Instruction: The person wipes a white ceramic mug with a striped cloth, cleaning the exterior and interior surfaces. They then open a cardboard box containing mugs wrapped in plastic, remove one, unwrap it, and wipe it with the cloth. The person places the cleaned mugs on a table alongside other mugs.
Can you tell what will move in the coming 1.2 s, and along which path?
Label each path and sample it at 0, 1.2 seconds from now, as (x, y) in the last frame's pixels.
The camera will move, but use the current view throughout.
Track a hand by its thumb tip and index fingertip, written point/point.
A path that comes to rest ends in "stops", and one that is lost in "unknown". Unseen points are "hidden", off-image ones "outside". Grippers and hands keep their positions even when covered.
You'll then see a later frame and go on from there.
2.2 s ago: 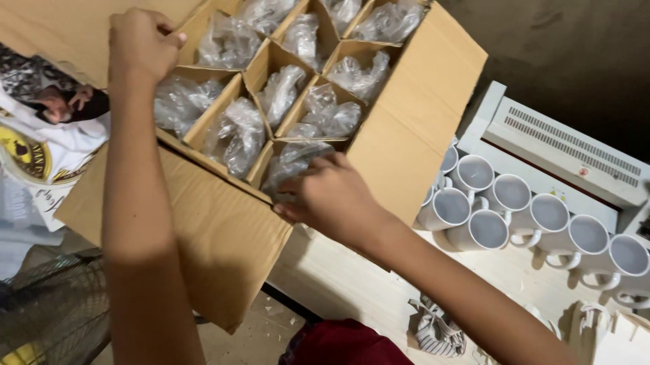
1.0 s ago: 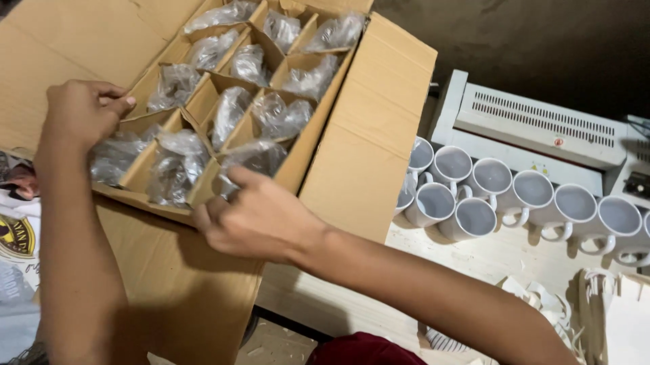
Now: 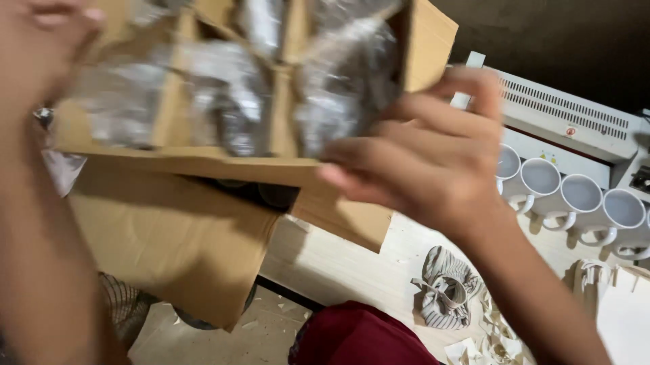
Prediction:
cardboard divider tray with empty plastic bags: (249, 46) (509, 188)
right hand: (324, 172)/(361, 149) (619, 355)/(591, 329)

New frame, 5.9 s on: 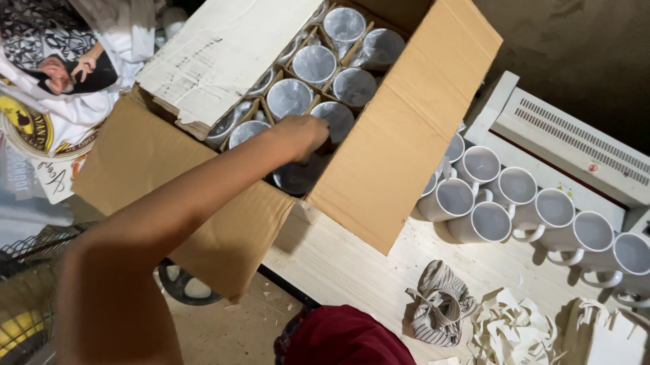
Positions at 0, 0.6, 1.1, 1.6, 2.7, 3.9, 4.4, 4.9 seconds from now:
white ceramic mug: (295, 175) (292, 183) (292, 178) (289, 171) (324, 100) (448, 280) (423, 278) (421, 274)
clear plastic bag: (295, 175) (292, 183) (292, 178) (289, 171) (320, 87) (442, 278) (426, 272) (421, 268)
left hand: (302, 157)/(313, 143) (309, 163)/(319, 158) (313, 168)/(321, 155) (331, 156)/(331, 136) (277, 48)/(264, 70) (433, 279)/(417, 248) (421, 276)/(412, 256) (413, 265)/(406, 254)

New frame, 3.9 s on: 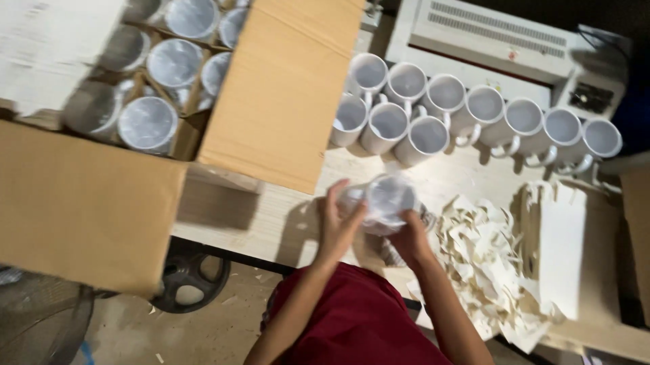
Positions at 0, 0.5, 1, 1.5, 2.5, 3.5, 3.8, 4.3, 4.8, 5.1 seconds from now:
white ceramic mug: (387, 203) (370, 208) (368, 206) (370, 206) (377, 205) stops
clear plastic bag: (381, 203) (372, 203) (366, 200) (357, 203) (375, 205) (373, 207) (372, 206) (373, 207) (370, 212) (368, 218)
left hand: (366, 205)/(347, 181) (363, 207)/(352, 191) (354, 199)/(348, 191) (325, 200)/(320, 189) (359, 198)/(362, 183) (345, 214)/(347, 203) (344, 220)/(348, 203) (353, 219)/(345, 203) (347, 214)/(342, 197) (347, 220)/(345, 201)
right hand: (409, 212)/(397, 200) (384, 214)/(376, 215) (386, 206)/(387, 193) (389, 198)/(393, 189) (390, 195)/(388, 183) (404, 202)/(399, 199) (386, 217)/(392, 198) (404, 207)/(404, 203) (404, 210)/(402, 199) (395, 214)/(396, 200)

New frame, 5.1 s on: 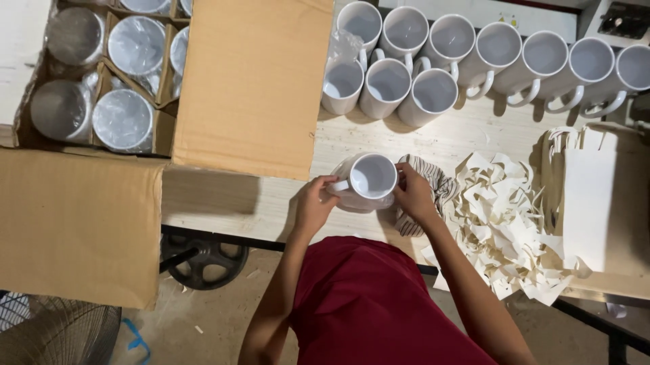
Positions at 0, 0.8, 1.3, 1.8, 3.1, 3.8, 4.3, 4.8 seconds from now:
clear plastic bag: (363, 193) (361, 200) (364, 200) (362, 203) (327, 180) (359, 189) (164, 305) (116, 112)
left hand: (340, 197)/(336, 177) (337, 195)/(334, 180) (350, 202)/(332, 167) (345, 200)/(336, 170) (311, 177)/(313, 167) (315, 196)/(357, 178) (82, 328)/(106, 309) (72, 104)/(94, 97)
right hand: (393, 185)/(393, 169) (370, 206)/(389, 167) (384, 202)/(397, 168) (380, 202)/(392, 171) (365, 200)/(398, 155) (364, 204)/(392, 160) (363, 183)/(368, 156) (345, 203)/(368, 153)

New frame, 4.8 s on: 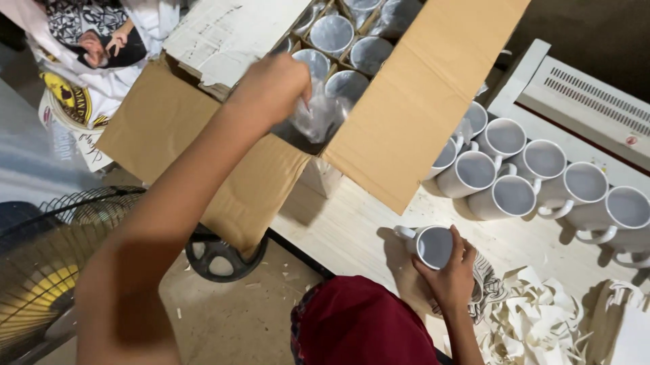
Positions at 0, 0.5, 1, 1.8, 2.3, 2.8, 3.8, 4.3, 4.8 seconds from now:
white ceramic mug: (432, 247) (429, 251) (428, 251) (432, 248) (432, 249) (445, 258) stops
clear plastic bag: (318, 114) (303, 135) (309, 146) stops
striped cloth: (481, 285) (481, 285) (481, 285) (481, 285) (481, 285) (481, 285) (515, 318) (490, 328) (546, 339)
left hand: (290, 97)/(304, 98) (328, 120)/(328, 122) (315, 134)/(306, 139) (318, 124)/(325, 111) (324, 93)/(300, 89) (337, 106)/(328, 98) (495, 336)/(497, 284) (541, 330)/(538, 322) (452, 268)/(445, 234)
right hand: (414, 261)/(456, 227) (411, 263)/(453, 230) (411, 262)/(453, 230) (413, 262)/(456, 229) (415, 262)/(457, 228) (435, 275)/(485, 238) (584, 322)/(562, 324) (551, 342)/(533, 336) outside/(611, 324)

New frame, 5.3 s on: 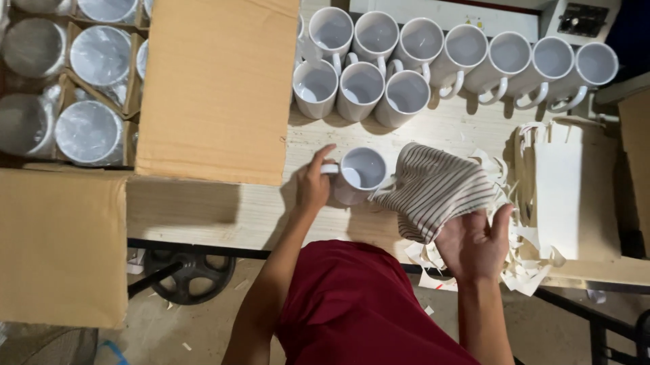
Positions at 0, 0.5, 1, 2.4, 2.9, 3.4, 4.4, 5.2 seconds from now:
white ceramic mug: (361, 174) (375, 173) (379, 188) (379, 180) (382, 202) (378, 194) (383, 183) (379, 182)
striped cloth: (442, 190) (480, 201) (411, 163) (421, 183) (421, 192) (416, 178) (422, 174) (425, 172)
left hand: (320, 168)/(331, 146) (340, 162)/(351, 176) (358, 177)/(367, 174) (336, 179)/(349, 171) (334, 188)/(352, 179) (332, 182)/(347, 164) (337, 168)/(347, 143) (338, 176)/(341, 145)
right hand: (507, 204)/(457, 177) (461, 251)/(441, 217) (444, 209)/(399, 165) (451, 214)/(414, 174) (416, 213)/(415, 224) (403, 230)/(401, 185) (406, 192)/(409, 164) (432, 171)/(424, 163)

